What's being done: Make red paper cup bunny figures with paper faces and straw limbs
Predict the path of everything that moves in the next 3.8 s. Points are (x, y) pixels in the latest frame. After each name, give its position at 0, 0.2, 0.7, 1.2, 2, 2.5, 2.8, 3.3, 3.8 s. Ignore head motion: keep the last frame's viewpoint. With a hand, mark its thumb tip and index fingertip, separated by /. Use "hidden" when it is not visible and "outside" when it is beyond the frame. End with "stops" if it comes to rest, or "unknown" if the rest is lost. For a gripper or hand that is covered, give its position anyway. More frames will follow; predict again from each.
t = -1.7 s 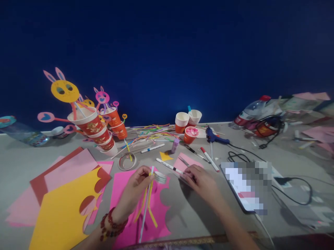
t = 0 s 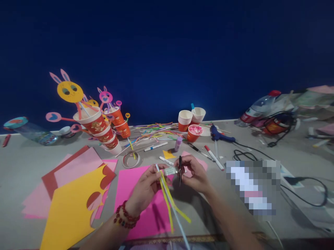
bundle of yellow and white straws: (169, 196) (168, 195) (166, 188) (165, 189) (165, 191) (161, 199) (161, 194) (163, 199) (167, 205)
small clear tape roll: (170, 171) (170, 169) (163, 164) (165, 166) (166, 166) (173, 173) (171, 166) (173, 163) (177, 166)
black-handled scissors: (181, 169) (180, 168) (185, 197) (185, 201) (176, 197) (190, 169) (181, 171) (181, 169) (192, 168)
left hand: (163, 173)/(165, 169) (163, 171)/(165, 167) (156, 168)/(158, 164) (158, 170)/(158, 171) (158, 172)/(159, 171) (159, 176)/(157, 176) (159, 176)/(157, 178) (165, 189)/(171, 189) (164, 186)/(161, 188)
right hand: (178, 174)/(179, 165) (178, 170)/(178, 163) (180, 204)/(188, 202) (177, 206)/(184, 203) (173, 205)/(185, 202) (177, 180)/(181, 166) (172, 177)/(178, 167) (172, 173)/(179, 165) (176, 175)/(183, 163)

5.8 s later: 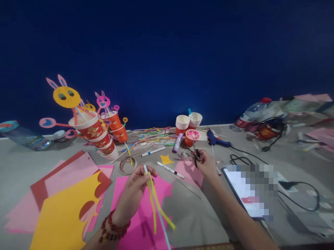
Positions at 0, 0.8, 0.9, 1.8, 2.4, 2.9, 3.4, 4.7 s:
bundle of yellow and white straws: (154, 199) (154, 201) (153, 201) (152, 197) (153, 194) (153, 194) (154, 192) (164, 195)
left hand: (150, 173)/(149, 174) (150, 174)/(150, 175) (149, 175)/(149, 176) (147, 172)/(147, 173) (149, 172)/(148, 174) (149, 172)/(147, 174) (150, 173)/(148, 175) (156, 179)/(158, 186)

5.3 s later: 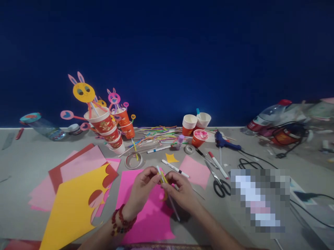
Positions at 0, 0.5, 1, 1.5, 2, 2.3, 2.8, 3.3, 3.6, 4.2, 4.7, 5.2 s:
bundle of yellow and white straws: (167, 190) (167, 193) (167, 192) (168, 197) (164, 191) (163, 190) (168, 201) (169, 199) (169, 199) (169, 201) (168, 197) (181, 183)
left hand: (161, 174)/(159, 177) (160, 173)/(157, 176) (161, 173)/(160, 176) (160, 172)/(162, 171) (162, 172)/(161, 175) (162, 171)/(162, 172) (169, 181)/(170, 187) (169, 181)/(166, 187) (168, 180)/(167, 187) (168, 177)/(164, 185) (171, 183)/(167, 188) (154, 204)/(157, 181)
right hand: (162, 182)/(166, 187) (162, 183)/(166, 186) (162, 181)/(167, 185) (165, 182)/(163, 190) (163, 183)/(168, 186) (162, 184)/(167, 188) (171, 179)/(170, 177) (169, 179)/(172, 179) (170, 176)/(173, 180) (167, 174)/(170, 179) (166, 176)/(171, 179) (185, 163)/(188, 168)

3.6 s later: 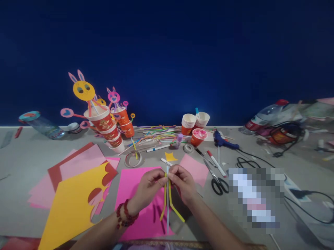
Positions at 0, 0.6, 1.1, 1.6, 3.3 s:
bundle of yellow and white straws: (168, 196) (168, 198) (167, 194) (180, 180) (176, 180)
bright pink paper sheet: (145, 204) (145, 204) (145, 204) (144, 203) (139, 195)
left hand: (167, 177)/(166, 184) (167, 174)/(163, 182) (170, 181)/(166, 186) (153, 202)/(156, 179) unknown
right hand: (169, 174)/(171, 178) (166, 172)/(168, 176) (165, 173)/(170, 177) (184, 161)/(187, 166) (179, 162)/(182, 170)

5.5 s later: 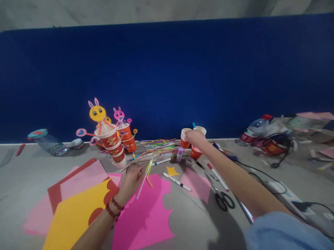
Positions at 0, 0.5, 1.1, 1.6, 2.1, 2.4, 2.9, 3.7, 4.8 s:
black-handled scissors: (220, 195) (220, 195) (220, 195) (220, 195) (219, 194) (216, 193) (180, 195) (190, 197) (185, 207)
red paper cup with gold print: (186, 135) (187, 136) (191, 124) (165, 188) (162, 191) (158, 189) (162, 193) (173, 209) (157, 178)
left hand: (143, 173)/(145, 169) (143, 174)/(146, 174) (146, 176)/(149, 175) (170, 199)/(168, 184) (162, 187)/(167, 188) (158, 184)/(163, 185) (159, 198)/(168, 184) (167, 214)/(177, 199) (153, 171)/(163, 174)
right hand: (185, 140)/(185, 135) (188, 138)/(188, 133) (195, 127)/(195, 129) (191, 179)/(188, 174) (222, 197)/(219, 191) (219, 198)/(217, 191) (188, 200)/(179, 197) (181, 189)/(175, 186) (169, 196)/(168, 197)

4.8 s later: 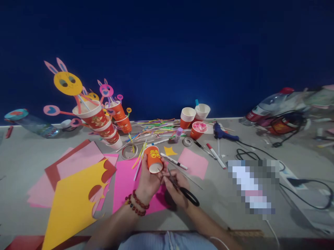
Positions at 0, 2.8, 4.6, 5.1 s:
black-handled scissors: (181, 188) (178, 185) (182, 183) (183, 176)
left hand: (149, 153)/(160, 155) (156, 156)/(160, 157) (157, 157)/(163, 157) (159, 159)/(166, 161)
right hand: (165, 176)/(164, 177) (166, 172)/(165, 184) (169, 169)/(166, 180) (171, 166)/(166, 176)

